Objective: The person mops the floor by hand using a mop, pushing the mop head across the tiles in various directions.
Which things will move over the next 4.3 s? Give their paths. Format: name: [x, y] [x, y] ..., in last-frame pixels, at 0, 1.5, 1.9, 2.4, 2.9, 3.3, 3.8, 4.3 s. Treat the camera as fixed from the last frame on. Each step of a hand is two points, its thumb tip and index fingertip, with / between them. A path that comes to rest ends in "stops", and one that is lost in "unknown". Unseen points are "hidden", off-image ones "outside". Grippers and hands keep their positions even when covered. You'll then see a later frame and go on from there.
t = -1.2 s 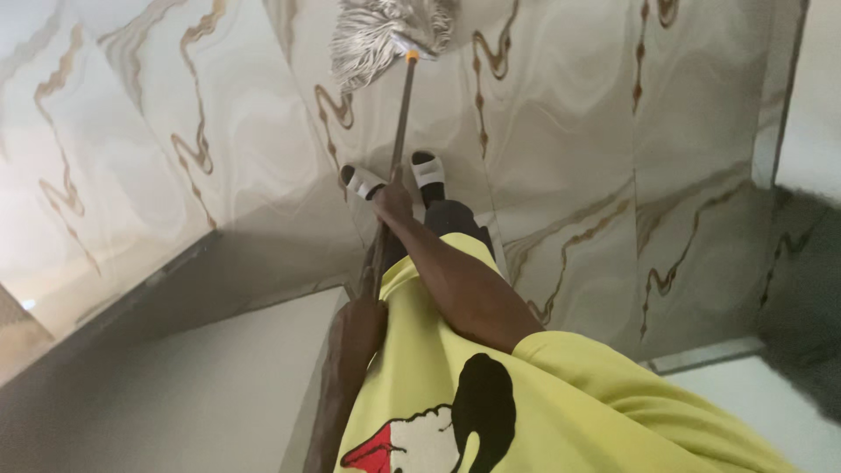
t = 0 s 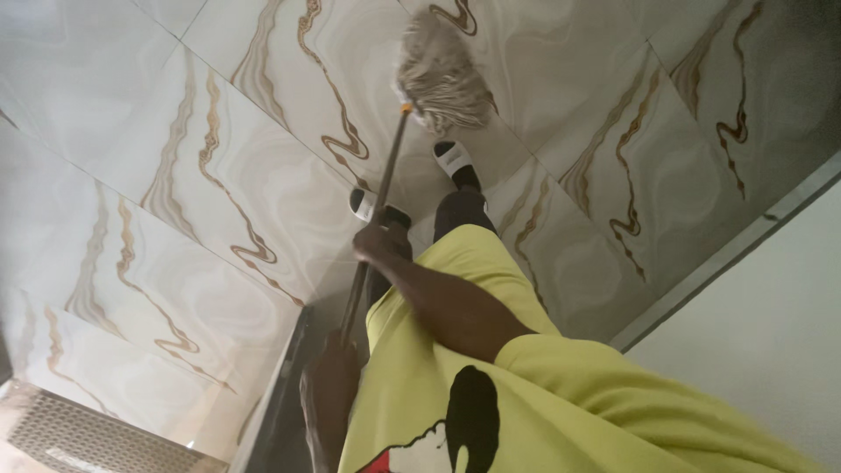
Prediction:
string mop: [403, 118] [690, 83] [617, 163] [535, 69] [557, 96] [527, 234] [470, 338] [482, 296]
left hand: [348, 339]/[341, 331] [531, 159]/[538, 137] [507, 133]/[505, 127] [322, 29]/[325, 12] [497, 118]/[486, 108] [450, 353]/[437, 333] [364, 444]/[373, 432] [432, 339]/[434, 328]
right hand: [362, 243]/[365, 231] [550, 130]/[560, 139] [483, 154]/[499, 176] [368, 42]/[403, 74] [448, 50]/[447, 58] [445, 208]/[441, 205] [401, 306]/[397, 306] [419, 237]/[412, 240]

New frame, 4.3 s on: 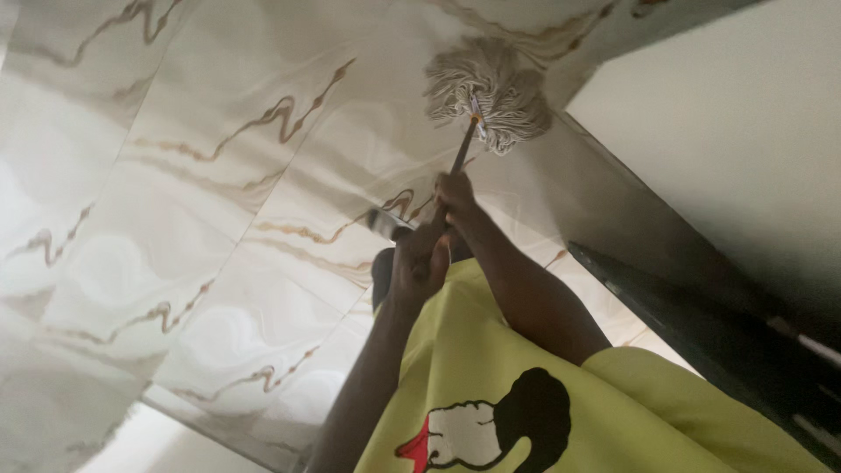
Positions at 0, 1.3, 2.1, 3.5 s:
string mop: [473, 126] [245, 385] [387, 239] [279, 455]
left hand: [449, 241]/[446, 231] [300, 399]/[249, 383] [487, 227]/[482, 221] [346, 369]/[335, 375]
right hand: [438, 176]/[439, 185] [260, 413]/[279, 404] [457, 285]/[457, 286] [326, 436]/[325, 437]

